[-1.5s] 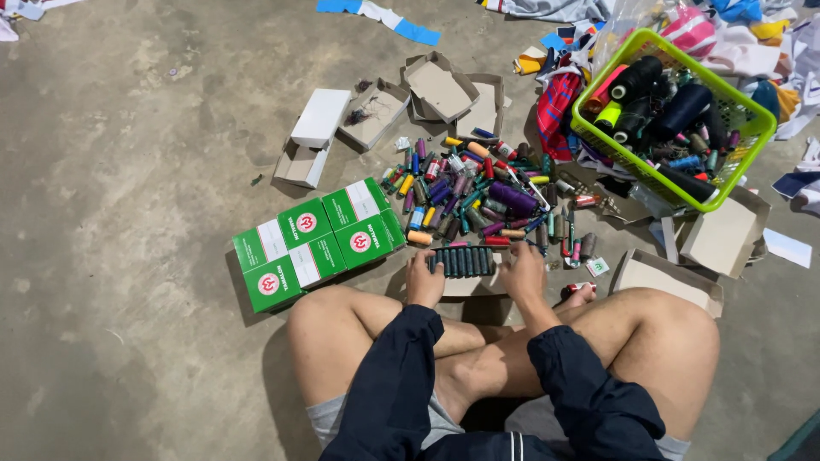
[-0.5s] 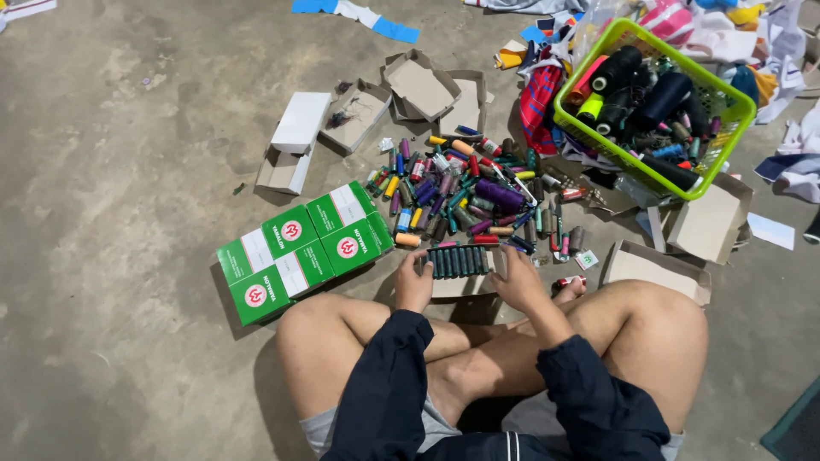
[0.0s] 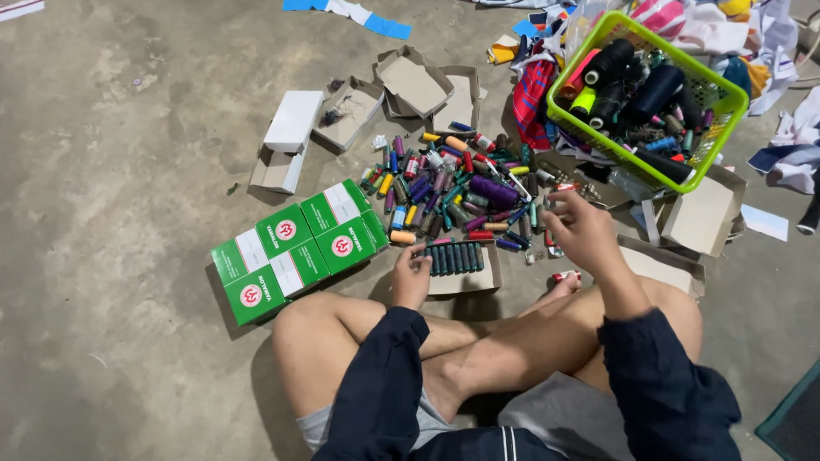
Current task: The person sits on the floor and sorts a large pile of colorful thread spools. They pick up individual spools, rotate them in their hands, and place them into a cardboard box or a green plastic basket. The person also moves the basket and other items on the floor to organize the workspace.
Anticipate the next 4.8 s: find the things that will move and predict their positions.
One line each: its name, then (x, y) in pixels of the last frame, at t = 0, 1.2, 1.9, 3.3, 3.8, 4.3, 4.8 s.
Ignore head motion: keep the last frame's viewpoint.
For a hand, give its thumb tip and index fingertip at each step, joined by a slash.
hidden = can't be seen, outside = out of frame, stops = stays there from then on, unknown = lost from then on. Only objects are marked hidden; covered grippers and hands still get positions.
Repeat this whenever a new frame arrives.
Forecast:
left hand: (430, 260)/(426, 247) (458, 212)/(460, 212) (453, 210)/(446, 200) (506, 211)/(510, 196) (631, 162)/(653, 131) (607, 171)/(627, 155) (479, 201)/(483, 194)
right hand: (544, 217)/(548, 199) (525, 239)/(529, 234) (542, 237)/(544, 229) (607, 196)/(615, 184) (708, 176)/(719, 176) (683, 157)/(688, 159) (690, 147)/(695, 150)

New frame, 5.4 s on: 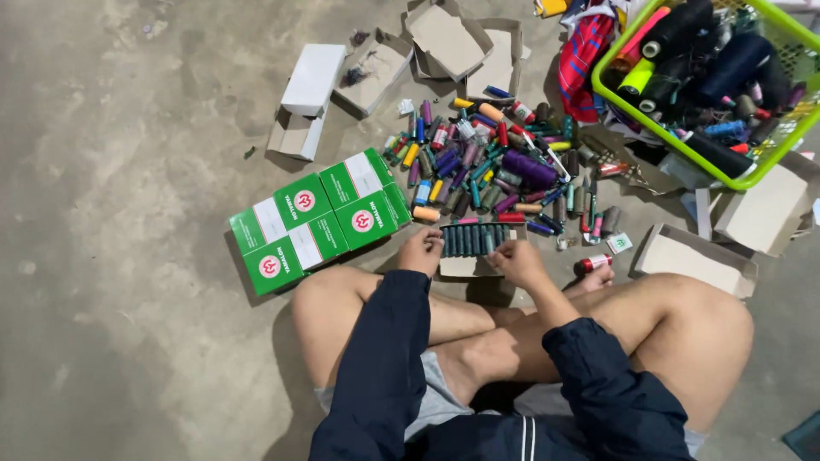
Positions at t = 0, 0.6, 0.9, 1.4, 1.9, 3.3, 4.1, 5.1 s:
slim black thread cone with white core: (720, 155) (720, 155) (720, 155) (720, 155) (730, 148) outside stops
small teal-green thread spool: (489, 243) (503, 236) (513, 228) (671, 170) hidden hidden hidden hidden
left hand: (443, 241)/(442, 235) (445, 242)/(449, 239) (446, 242)/(448, 239) (443, 242)/(444, 236) (515, 219)/(513, 217) (662, 147)/(667, 128) (674, 124)/(690, 117) (662, 108)/(641, 99)
right hand: (493, 254)/(492, 255) (506, 246)/(506, 247) (514, 237)/(517, 239) (664, 185)/(660, 186) (757, 170)/(762, 167) (763, 166)/(779, 149) (737, 164)/(746, 157) (730, 148)/(741, 149)

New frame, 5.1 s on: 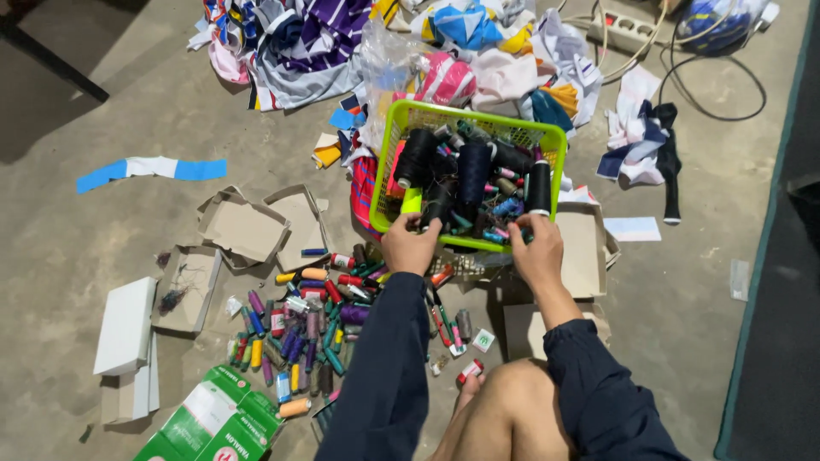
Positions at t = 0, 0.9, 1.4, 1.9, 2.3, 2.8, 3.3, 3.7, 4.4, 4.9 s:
large navy thread cone: (473, 172) (473, 172) (473, 172) (473, 172) (472, 195) (440, 157) (457, 168) (443, 153) (442, 157) (446, 160)
black thread cone: (436, 207) (531, 195) (518, 178) stops
left hand: (437, 223)/(421, 218) (472, 234)/(474, 221) (420, 200)/(423, 196) (450, 210)/(444, 194) (462, 216)/(462, 182) (442, 180)/(418, 150) (452, 204)/(460, 192) (441, 186)/(446, 165) (434, 195)/(437, 176) (432, 200)/(437, 186)
right hand: (511, 227)/(518, 226) (510, 210)/(540, 200) (510, 212)/(520, 209) (502, 220)/(503, 218) (506, 223)/(512, 209) (494, 226)/(500, 213) (457, 233)/(463, 226) (477, 224)/(473, 210) (461, 225)/(458, 211) (463, 227)/(463, 220)

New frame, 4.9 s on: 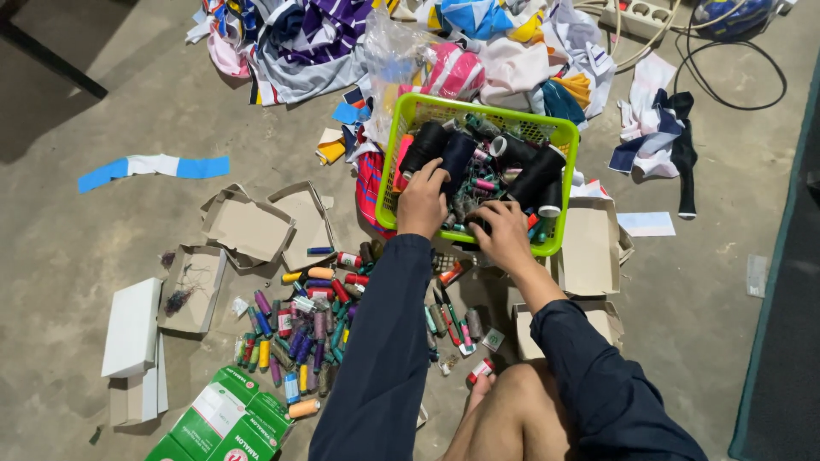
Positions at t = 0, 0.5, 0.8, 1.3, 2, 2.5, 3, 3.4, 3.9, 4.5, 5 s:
large navy thread cone: (456, 158) (471, 177) (485, 196) (484, 198) hidden hidden hidden hidden hidden (487, 223) (487, 223)
thick black thread cone: (423, 149) (423, 149) (423, 149) (448, 170) (465, 191) (463, 191) (466, 189) (466, 191) (467, 193) (459, 211) (459, 211)
neon pink thread cone: (404, 160) (404, 160) (404, 160) (404, 160) (404, 160) (430, 158) (428, 176) stops
small olive-green thread spool: hidden hidden hidden hidden hidden hidden hidden hidden hidden (393, 385) outside
left hand: (441, 197)/(446, 183) (468, 209)/(453, 172) (452, 188)/(449, 165) (450, 194)/(427, 172) (426, 209)/(423, 187) (430, 168)/(426, 146) (426, 164)/(422, 147) (431, 163)/(429, 156) (415, 172)/(414, 165) (381, 399)/(377, 388) outside
right hand: (472, 225)/(472, 217) (484, 205)/(510, 173) (485, 206)/(501, 183) (491, 203)/(514, 180) (458, 216)/(471, 195) (462, 213)/(478, 196) (466, 208)/(481, 194) (466, 208)/(481, 197) (466, 212)/(482, 200) (469, 322)/(460, 280) outside

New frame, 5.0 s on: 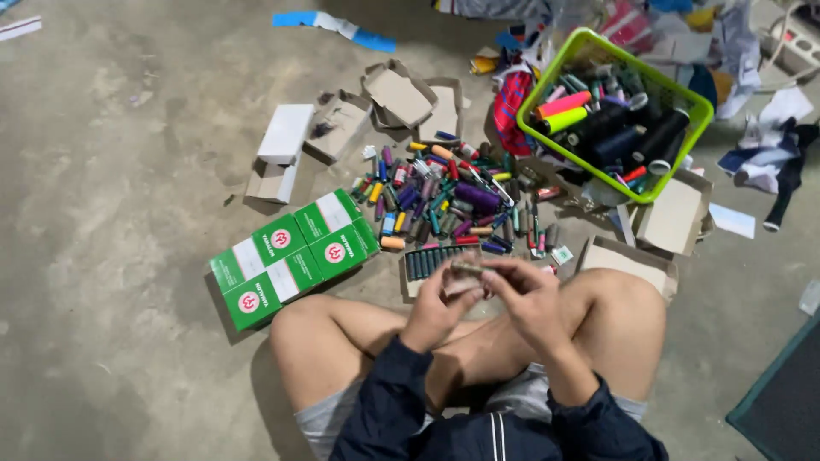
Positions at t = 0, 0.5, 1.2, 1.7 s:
small olive-green thread spool: (469, 269) (479, 293) (475, 293) (465, 292)
left hand: (484, 290)/(474, 257) (482, 316)/(480, 307) (469, 309)/(474, 306) (464, 303)/(466, 297)
right hand: (483, 273)/(480, 259) (490, 301)/(490, 301) (490, 290)/(482, 300) (478, 298)/(477, 303)

